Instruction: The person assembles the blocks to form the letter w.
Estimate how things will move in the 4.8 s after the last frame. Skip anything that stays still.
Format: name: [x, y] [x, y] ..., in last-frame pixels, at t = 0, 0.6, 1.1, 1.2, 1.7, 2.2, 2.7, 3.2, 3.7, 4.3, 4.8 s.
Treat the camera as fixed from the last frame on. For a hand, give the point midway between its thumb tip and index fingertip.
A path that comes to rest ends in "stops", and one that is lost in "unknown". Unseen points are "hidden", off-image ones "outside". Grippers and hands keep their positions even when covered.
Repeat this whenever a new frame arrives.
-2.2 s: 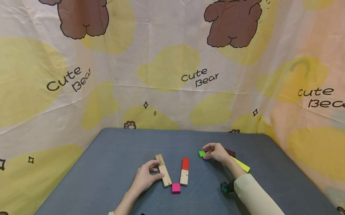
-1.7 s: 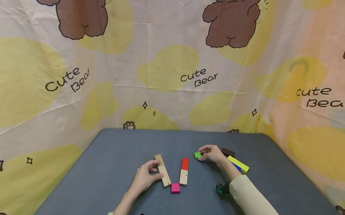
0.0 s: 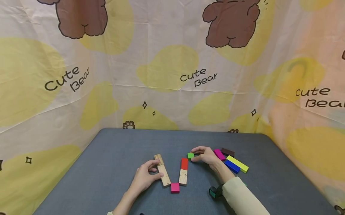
right hand: [190, 156] [189, 156] [189, 156] [189, 156] [189, 156] [189, 155] [201, 148] [219, 150] [219, 153] stops

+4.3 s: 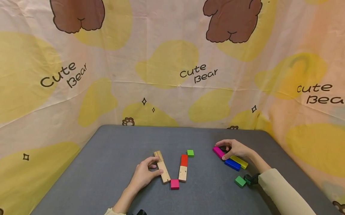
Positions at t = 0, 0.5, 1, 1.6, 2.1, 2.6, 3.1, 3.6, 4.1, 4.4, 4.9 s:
magenta rectangular block: [219, 153] [219, 153] [219, 154] [219, 155] [217, 152] [209, 157] [203, 162] stops
right hand: [218, 152] [218, 152] [218, 153] [218, 154] [215, 151] [208, 156] [200, 161] stops

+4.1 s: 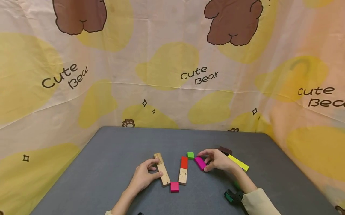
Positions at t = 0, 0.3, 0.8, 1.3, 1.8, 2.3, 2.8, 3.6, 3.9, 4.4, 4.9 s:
right hand: [199, 163] [199, 162] [200, 162] [200, 162] [199, 163] [200, 163] [209, 157] [234, 164] [234, 165] [234, 169] [233, 170]

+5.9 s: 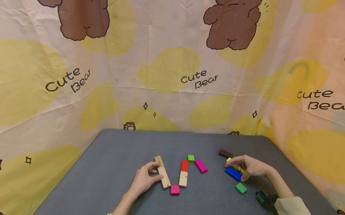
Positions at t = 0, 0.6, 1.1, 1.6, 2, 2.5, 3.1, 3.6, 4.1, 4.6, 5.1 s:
blue rectangular block: [233, 174] [233, 173] [229, 170] [215, 182] [212, 182] [213, 183] [211, 182] [210, 180] stops
right hand: [232, 174] [231, 172] [226, 169] [212, 180] [208, 182] [210, 183] [210, 182] stops

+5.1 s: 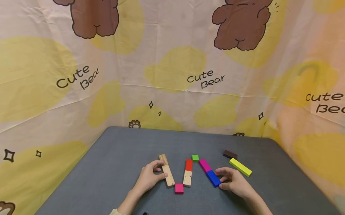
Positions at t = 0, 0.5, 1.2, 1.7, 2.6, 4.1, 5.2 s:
right hand: [215, 180] [214, 181] [213, 181] [214, 181] [217, 177] [246, 188] [246, 188]

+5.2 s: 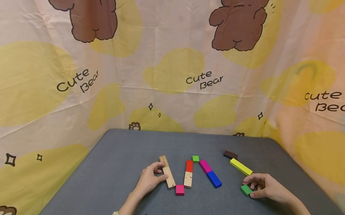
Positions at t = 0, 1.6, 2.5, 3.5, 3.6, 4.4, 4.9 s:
darker green square block: [246, 190] [234, 184] [226, 188] stops
right hand: [246, 188] [233, 184] [226, 189] [226, 189] [226, 189] [234, 176] [248, 168]

